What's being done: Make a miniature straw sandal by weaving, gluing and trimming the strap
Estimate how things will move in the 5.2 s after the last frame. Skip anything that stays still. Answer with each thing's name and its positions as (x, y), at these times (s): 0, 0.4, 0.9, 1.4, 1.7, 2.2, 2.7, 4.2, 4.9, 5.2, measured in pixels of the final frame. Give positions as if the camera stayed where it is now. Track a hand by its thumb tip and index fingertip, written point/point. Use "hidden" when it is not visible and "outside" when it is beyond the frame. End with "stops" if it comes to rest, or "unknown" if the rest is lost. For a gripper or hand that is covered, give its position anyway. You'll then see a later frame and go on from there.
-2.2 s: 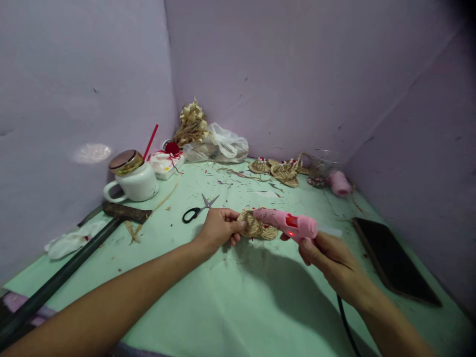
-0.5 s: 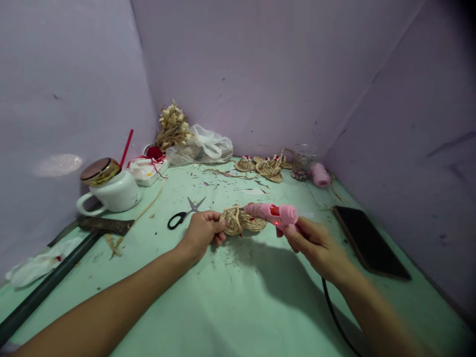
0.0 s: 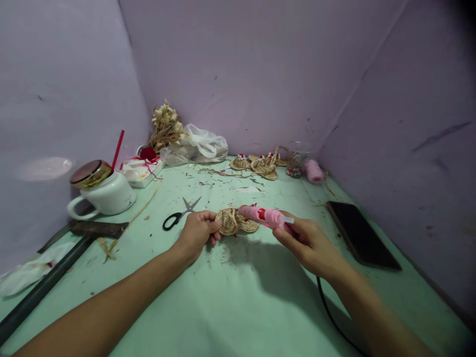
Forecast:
pink hot glue gun: (264, 216) (264, 217) (264, 216) (269, 215) (265, 218) (263, 220) (263, 220) (291, 205) (286, 207) (287, 208)
miniature woven straw sandal: (237, 222) (237, 223) (237, 223) (240, 225) (240, 227) (238, 226) (238, 225) (243, 224) (210, 209) (233, 237)
left hand: (225, 222)/(223, 224) (225, 222)/(223, 225) (225, 223)/(224, 226) (225, 223)/(224, 226) (225, 224)/(225, 227) (225, 226)/(227, 227) (224, 226)/(226, 227) (227, 223)/(225, 225) (217, 196)/(215, 199) (245, 229)/(248, 224)
right hand: (272, 229)/(277, 237) (273, 229)/(276, 236) (273, 229)/(277, 236) (276, 227)/(285, 241) (274, 231)/(278, 239) (269, 233)/(263, 224) (269, 232)/(262, 224) (294, 206)/(296, 211) (293, 211)/(290, 217) (275, 223)/(270, 208)

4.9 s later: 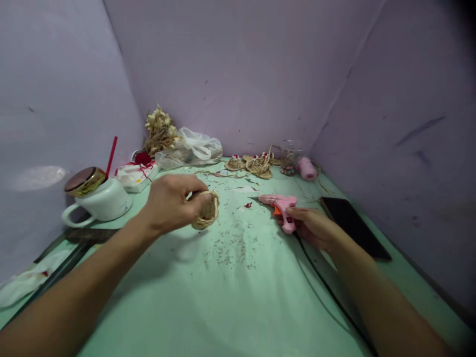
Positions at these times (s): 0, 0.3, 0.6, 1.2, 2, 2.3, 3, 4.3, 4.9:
miniature woven straw sandal: (205, 210) (229, 237) (226, 242) (232, 232) (228, 220) (231, 234) (240, 234) stops
left hand: (210, 197)/(208, 200) (240, 228)/(241, 223) (254, 213)/(249, 207) (212, 235)/(218, 231) (223, 235)/(218, 233) (231, 243)/(230, 232) (233, 247)/(235, 246) (231, 246)/(235, 248) (233, 246)/(238, 249)
right hand: (287, 208)/(285, 214) (269, 221)/(264, 206) (252, 231)/(247, 216) (248, 234)/(243, 232) (250, 227)/(248, 210) (249, 247)/(242, 225) (249, 245)/(248, 237) (252, 244)/(255, 236) (247, 248)/(246, 222)

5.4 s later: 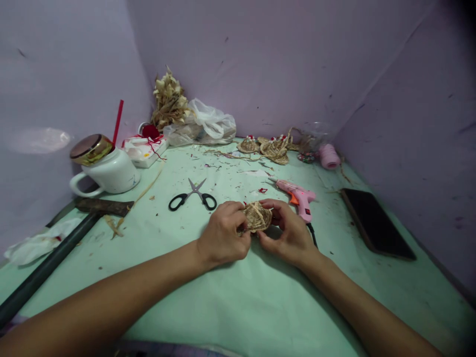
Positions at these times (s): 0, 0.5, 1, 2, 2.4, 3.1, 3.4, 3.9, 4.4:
left hand: (245, 230)/(248, 233) (244, 229)/(247, 233) (243, 228)/(243, 229) (242, 228)/(242, 225) stops
right hand: (260, 232)/(261, 208) (259, 232)/(260, 209) (259, 231)/(260, 209) (259, 231)/(261, 206) (259, 231)/(262, 206) (260, 231)/(262, 206) (260, 232)/(262, 206) (260, 231)/(260, 204) (262, 230)/(266, 219)

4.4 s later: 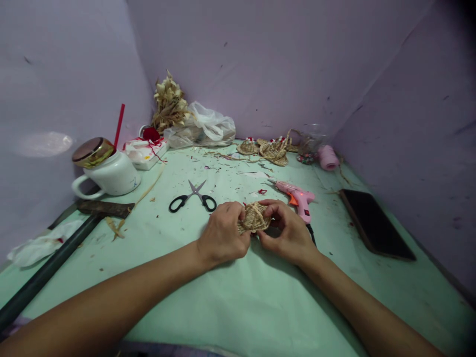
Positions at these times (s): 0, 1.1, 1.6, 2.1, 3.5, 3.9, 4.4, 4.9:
miniature woven straw sandal: (254, 218) (253, 216) (251, 215) (258, 209) (250, 205) (251, 203) (256, 207) (258, 206)
left hand: (244, 230)/(241, 224) (246, 216)/(238, 206) (253, 218)/(237, 198) (255, 212)/(244, 212) (249, 208)/(245, 217) (253, 228)/(247, 230) (249, 240)/(248, 237) (256, 240)/(252, 239)
right hand: (261, 231)/(266, 220) (270, 213)/(276, 194) (263, 215)/(269, 216) (265, 211)/(264, 220) (283, 203)/(275, 205) (242, 233)/(243, 208) (243, 227)/(247, 200) (243, 231)/(246, 199)

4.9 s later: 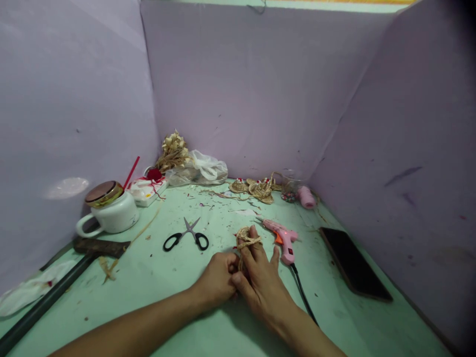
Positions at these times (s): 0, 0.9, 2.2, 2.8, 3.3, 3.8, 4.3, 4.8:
miniature woven straw sandal: (245, 246) (232, 257) (242, 254) (249, 264) (242, 249) (248, 241) (242, 247) (251, 253)
left hand: (244, 280)/(241, 279) (229, 236)/(228, 244) (239, 253)/(235, 258) (246, 263)/(242, 269) (243, 250)/(239, 258) (226, 237)/(221, 240) (228, 244)/(227, 244) (226, 247)/(227, 234)
right hand: (233, 271)/(236, 238) (221, 302)/(218, 254) (266, 246)/(265, 241) (263, 250)/(259, 241) (244, 262)/(249, 247) (266, 264)/(247, 239) (260, 266)/(238, 248) (257, 252)/(245, 250)

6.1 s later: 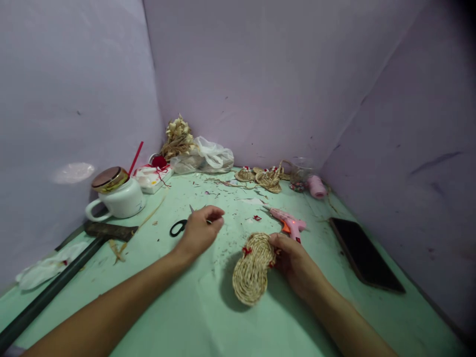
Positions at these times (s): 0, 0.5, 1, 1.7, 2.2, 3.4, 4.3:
miniature woven straw sandal: (254, 268) (256, 253) (251, 262) (253, 261) (251, 260) (248, 242) (241, 262)
black-handled scissors: (187, 222) (194, 218) (197, 216) (196, 217) (200, 201) (225, 221) (222, 222)
left hand: (223, 220)/(224, 216) (185, 227)/(190, 222) (205, 222)/(191, 219) (186, 228)/(191, 220) (201, 196)/(204, 202) (234, 233)/(229, 227) (226, 238)/(228, 220)
right hand: (268, 239)/(265, 246) (271, 231)/(270, 236) (263, 240)/(262, 242) (265, 237)/(269, 244) (265, 233)/(271, 245) (261, 241)/(263, 236) (256, 250)/(248, 244)

